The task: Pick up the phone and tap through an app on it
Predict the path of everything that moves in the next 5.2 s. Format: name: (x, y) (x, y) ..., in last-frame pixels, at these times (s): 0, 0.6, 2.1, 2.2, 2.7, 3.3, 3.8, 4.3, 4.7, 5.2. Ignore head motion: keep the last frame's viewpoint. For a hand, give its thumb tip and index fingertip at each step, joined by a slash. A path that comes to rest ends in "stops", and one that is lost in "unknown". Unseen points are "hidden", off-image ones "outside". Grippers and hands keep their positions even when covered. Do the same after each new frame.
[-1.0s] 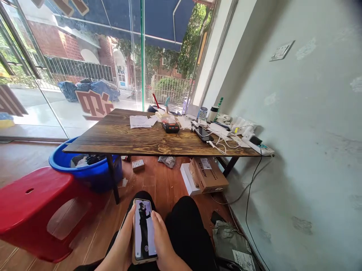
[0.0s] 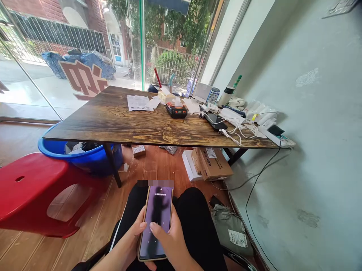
left hand: (146, 219)/(150, 201) (148, 219)/(155, 199) (143, 253)/(148, 201) (144, 252)/(149, 203) (143, 250)/(149, 201) (140, 254)/(150, 202) (142, 254)/(145, 200) (141, 260)/(146, 199) (147, 256)/(149, 201) (142, 256)/(152, 202)
right hand: (153, 223)/(156, 203) (166, 217)/(158, 202) (163, 218)/(162, 201) (157, 222)/(159, 206) (166, 216)/(158, 207) (151, 256)/(149, 216) (163, 224)/(165, 192) (174, 210)/(167, 192) (162, 232)/(156, 207) (158, 240)/(155, 206)

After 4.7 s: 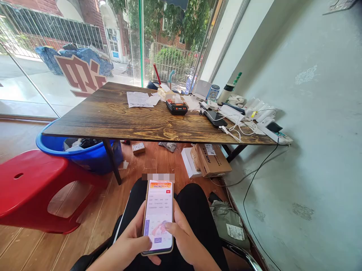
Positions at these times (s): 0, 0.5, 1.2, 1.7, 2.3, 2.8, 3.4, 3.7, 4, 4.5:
left hand: (151, 247)/(151, 196) (146, 247)/(154, 196) (153, 244)/(151, 199) (152, 251)/(155, 202) (150, 250)/(154, 200) (147, 244)/(150, 195) (148, 245)/(158, 196) (147, 246)/(154, 194) (146, 245)/(147, 194) (146, 246)/(144, 194)
right hand: (164, 224)/(158, 202) (161, 232)/(157, 200) (161, 219)/(158, 197) (161, 197)/(166, 187) (168, 203)/(163, 191) (168, 216)/(156, 201) (177, 213)/(170, 193) (176, 215)/(171, 193) (177, 231)/(169, 206) (175, 239)/(163, 218)

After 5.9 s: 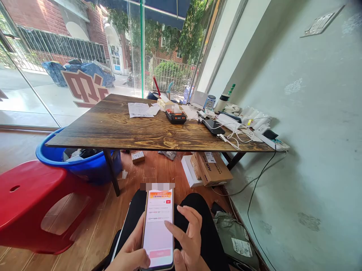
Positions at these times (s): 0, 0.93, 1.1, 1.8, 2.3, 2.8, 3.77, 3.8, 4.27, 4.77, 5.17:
smartphone in a beige case: (159, 227) (160, 228) (160, 228) (159, 227) (160, 228) (162, 229) (153, 213) (153, 212) (155, 211) (155, 217) (157, 218)
left hand: (146, 266)/(154, 206) (148, 265)/(145, 205) (149, 266)/(146, 205) (147, 265)/(146, 205) (150, 266)/(148, 204) outside/(158, 207) unknown
right hand: (175, 253)/(166, 223) (164, 217)/(163, 200) (165, 217)/(162, 200) (176, 213)/(163, 204) (175, 230)/(176, 194) (166, 234)/(162, 195) (156, 218)/(162, 200) (156, 215)/(161, 200) (163, 213)/(160, 199) (145, 252)/(160, 200) (145, 250)/(160, 204)

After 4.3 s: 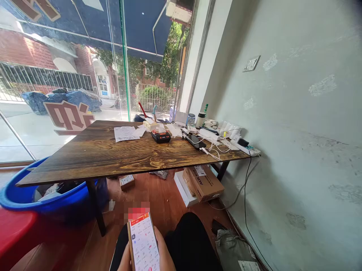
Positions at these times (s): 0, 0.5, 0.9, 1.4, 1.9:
smartphone in a beige case: (144, 242) (143, 249) stops
right hand: (152, 242)/(150, 227) outside/(148, 228) outside/(149, 232) outside/(150, 232) outside/(151, 231)

